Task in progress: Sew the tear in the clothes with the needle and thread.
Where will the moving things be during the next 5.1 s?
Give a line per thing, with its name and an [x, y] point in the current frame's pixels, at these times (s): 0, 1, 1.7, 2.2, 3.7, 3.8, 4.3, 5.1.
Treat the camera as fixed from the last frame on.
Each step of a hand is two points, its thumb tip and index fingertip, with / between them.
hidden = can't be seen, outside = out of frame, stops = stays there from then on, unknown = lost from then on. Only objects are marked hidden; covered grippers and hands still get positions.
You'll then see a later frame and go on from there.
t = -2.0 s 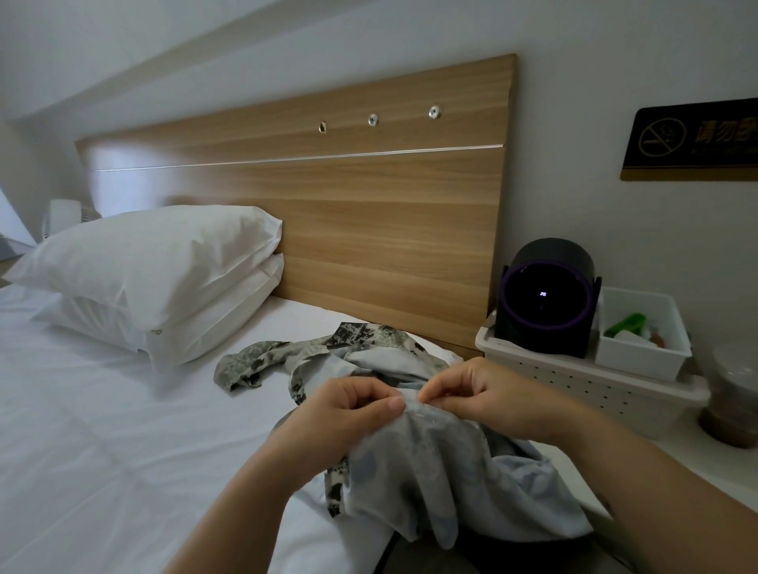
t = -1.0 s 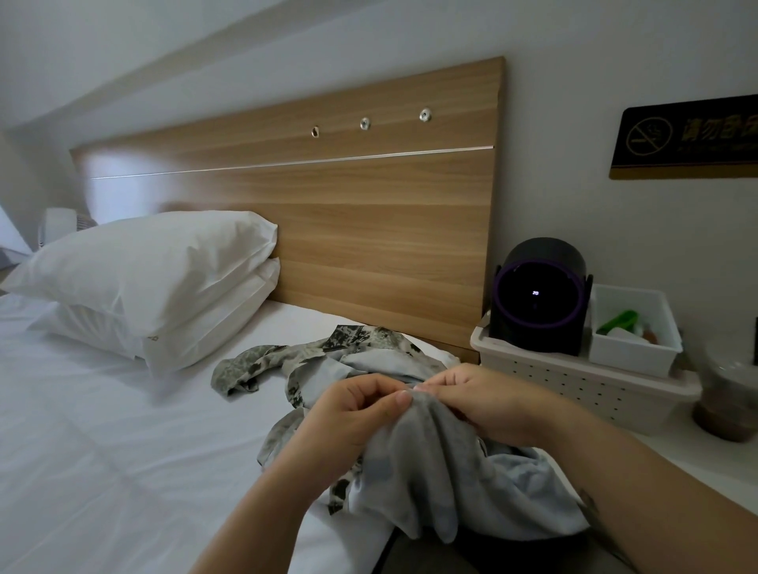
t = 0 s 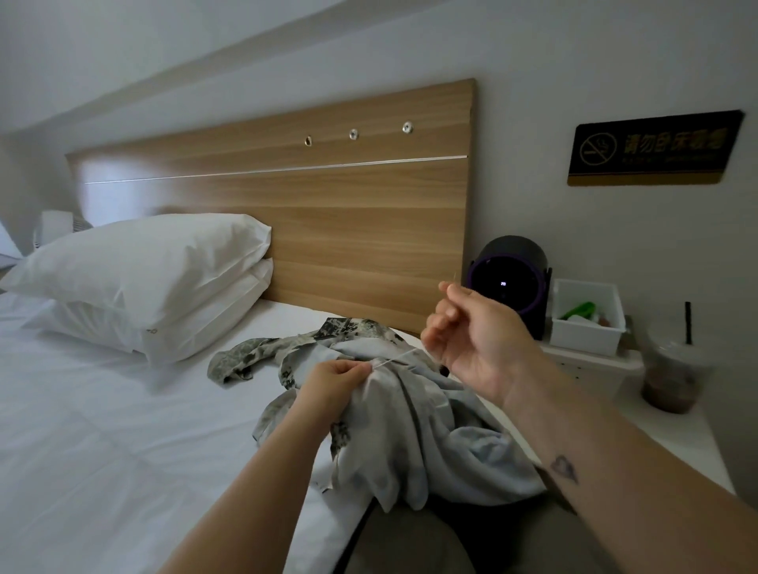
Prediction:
gray patterned garment: [391, 408] [382, 418] [391, 375] [407, 394] [409, 406] stops
sewing needle with white thread: [442, 285] [400, 369] [432, 278] [431, 338] [421, 386] [421, 385] [424, 379] [421, 385]
left hand: [372, 362]/[378, 369] [387, 356]/[393, 366] [389, 306]/[395, 317] [397, 346]/[406, 360] [405, 367]/[411, 376] [405, 367]/[412, 375] [400, 366]/[407, 374] [407, 372]/[412, 376]
right hand: [446, 290]/[441, 290] [400, 364]/[397, 375] [438, 276]/[428, 281] [434, 334]/[429, 336] [424, 389]/[430, 399] stops

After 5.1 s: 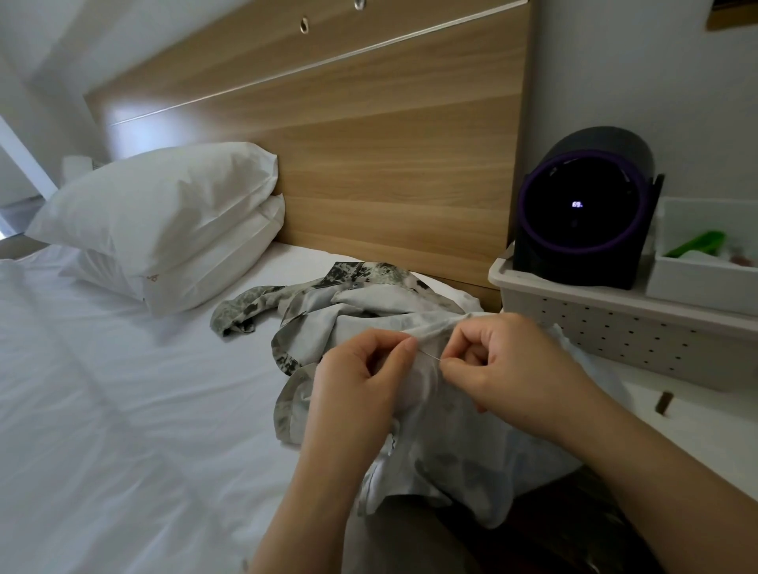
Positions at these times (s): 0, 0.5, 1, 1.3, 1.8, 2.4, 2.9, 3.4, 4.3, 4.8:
gray patterned garment: [415, 385] [416, 382] [415, 386] [426, 378] [437, 378] [421, 373] [420, 385] [400, 413] [402, 408] [401, 407]
sewing needle with white thread: [432, 356] [419, 361] [410, 368] [430, 301] [474, 300] [508, 287] [487, 248] [458, 275] [487, 397] [486, 411]
left hand: [413, 337]/[421, 343] [394, 321]/[404, 325] [398, 315]/[408, 319] [423, 304]/[436, 307] [439, 329]/[449, 341] [364, 317]/[375, 325] [401, 317]/[412, 340] [423, 397]/[431, 384] [452, 405]/[452, 418] [445, 403]/[450, 409]
right hand: [437, 359]/[441, 375] [414, 353]/[421, 348] [400, 382]/[393, 361] [415, 333]/[426, 321] [478, 267]/[458, 291] [518, 279]/[515, 280] [491, 229]/[470, 266] [460, 292]/[449, 330] [484, 386]/[451, 399] [478, 405]/[470, 420]

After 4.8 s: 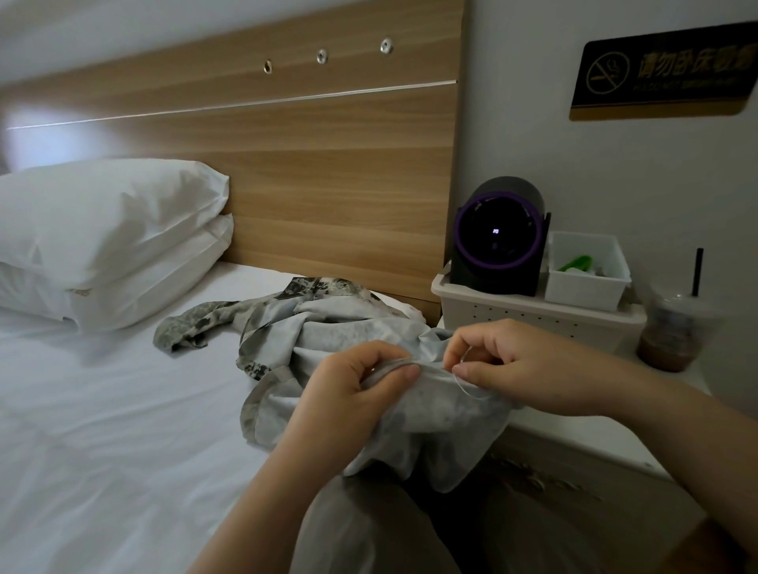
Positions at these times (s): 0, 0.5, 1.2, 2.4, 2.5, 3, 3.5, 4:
sewing needle with white thread: [448, 370] [453, 369] [431, 352] [402, 320] [400, 321] [433, 243] [463, 224] [425, 246]
left hand: [418, 367]/[423, 370] [418, 365]/[424, 368] [423, 359]/[436, 369] [393, 322]/[409, 327] [392, 321]/[409, 326] [381, 312]/[388, 321] [334, 328]/[336, 340] [333, 319]/[339, 333]
right hand: [442, 368]/[437, 378] [449, 370]/[441, 382] [427, 349]/[412, 349] [401, 316]/[381, 313] [394, 333]/[377, 312] [429, 229]/[420, 240] [458, 237]/[456, 236] [425, 255]/[423, 257]

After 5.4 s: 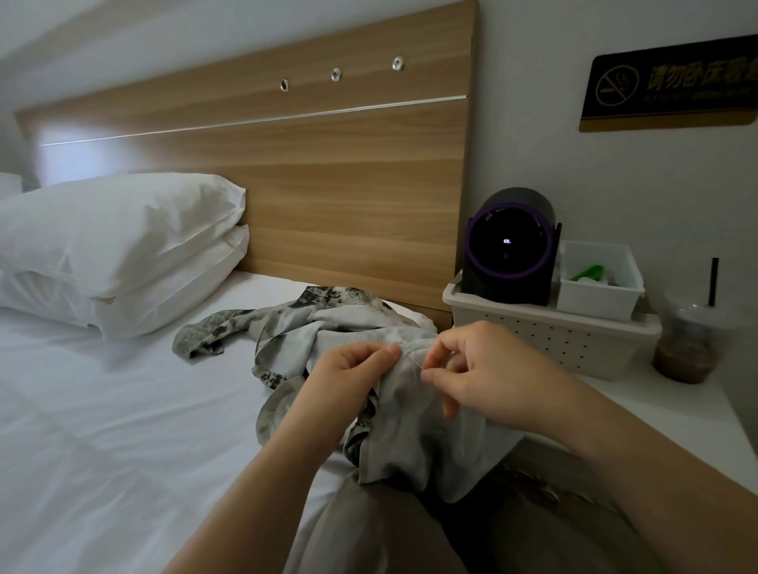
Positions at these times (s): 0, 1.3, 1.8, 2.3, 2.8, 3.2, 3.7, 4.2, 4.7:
sewing needle with white thread: [418, 366] [419, 343] [401, 331] [430, 318] [509, 263] [483, 267] [431, 292] [429, 354] [431, 355]
left hand: [399, 345]/[413, 361] [411, 346]/[422, 347] [405, 331]/[413, 332] [408, 336]/[415, 348] [407, 339]/[395, 355] [403, 335]/[400, 353] [412, 349]/[412, 368] [410, 360]/[418, 360] [412, 358]/[418, 364]
right hand: [411, 368]/[414, 376] [415, 347]/[414, 355] [401, 352]/[409, 336] [432, 293]/[422, 313] [491, 276]/[484, 292] [467, 280]/[462, 298] [435, 307]/[440, 323] [438, 346]/[423, 353] [442, 351]/[422, 358]

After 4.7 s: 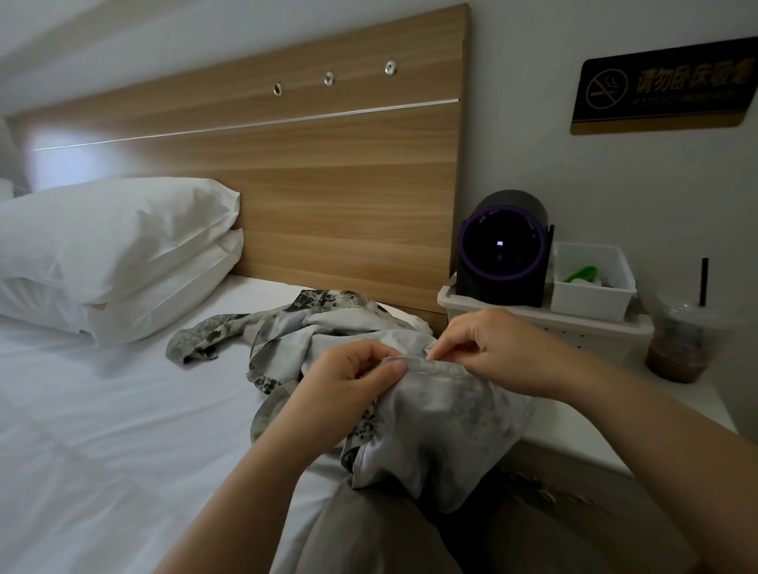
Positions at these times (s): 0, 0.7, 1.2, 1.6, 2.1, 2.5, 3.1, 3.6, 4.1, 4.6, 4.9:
sewing needle with white thread: [425, 359] [422, 360] [417, 355] [387, 341] [462, 232] [418, 301] [421, 351] [395, 373] [393, 374] [401, 361] [388, 365]
left hand: [406, 362]/[412, 368] [407, 363]/[416, 372] [406, 352]/[415, 367] [397, 351]/[406, 364] [349, 353]/[352, 362] [358, 342]/[364, 351] [387, 368]/[393, 374] [380, 358]/[389, 374] [378, 356]/[387, 367] [392, 363]/[400, 366] [376, 346]/[386, 347]
right hand: [437, 354]/[416, 361] [427, 356]/[414, 361] [416, 344]/[405, 339] [391, 330]/[390, 334] [455, 240]/[469, 228] [422, 300]/[415, 307] [415, 349]/[421, 353] [391, 368]/[384, 401] [391, 375]/[385, 406] [396, 364]/[392, 396] [383, 381]/[381, 378]

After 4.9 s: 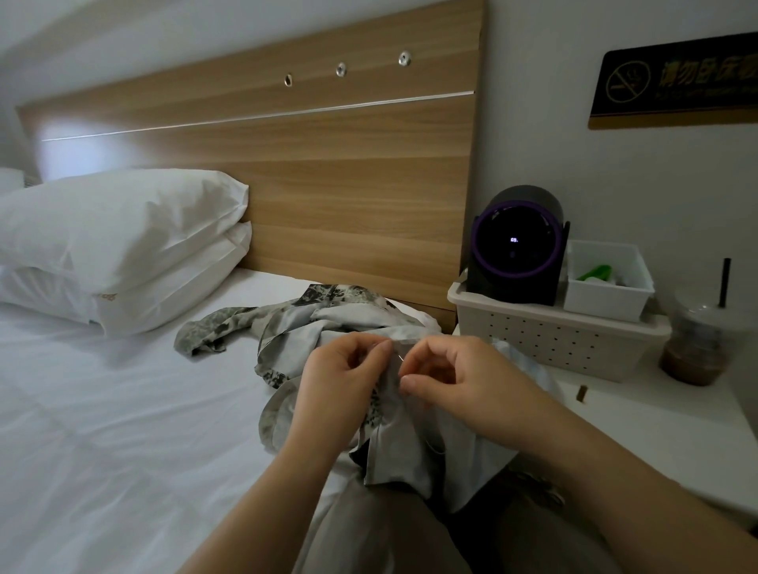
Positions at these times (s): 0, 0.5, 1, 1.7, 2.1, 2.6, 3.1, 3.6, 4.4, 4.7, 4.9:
sewing needle with white thread: [402, 361] [418, 325] [508, 283] [438, 300] [438, 295] [431, 313] [440, 311] [433, 343] [443, 356] [445, 355] [439, 350]
left hand: [388, 342]/[399, 343] [400, 345]/[412, 349] [405, 344]/[404, 356] [396, 333]/[408, 344] [401, 351]/[406, 357] [408, 330]/[408, 350] [415, 357]/[415, 360] [416, 347]/[419, 361] [410, 351]/[412, 368] [416, 350]/[419, 365] [419, 353]/[425, 366]
right hand: [396, 377]/[394, 374] [413, 323]/[406, 360] [495, 280]/[476, 284] [444, 297]/[428, 315] [438, 302]/[424, 312] [440, 316]/[428, 324] [442, 316]/[432, 329] [443, 340]/[418, 346] [439, 358]/[427, 363] [440, 357]/[426, 365] [437, 351]/[421, 359]

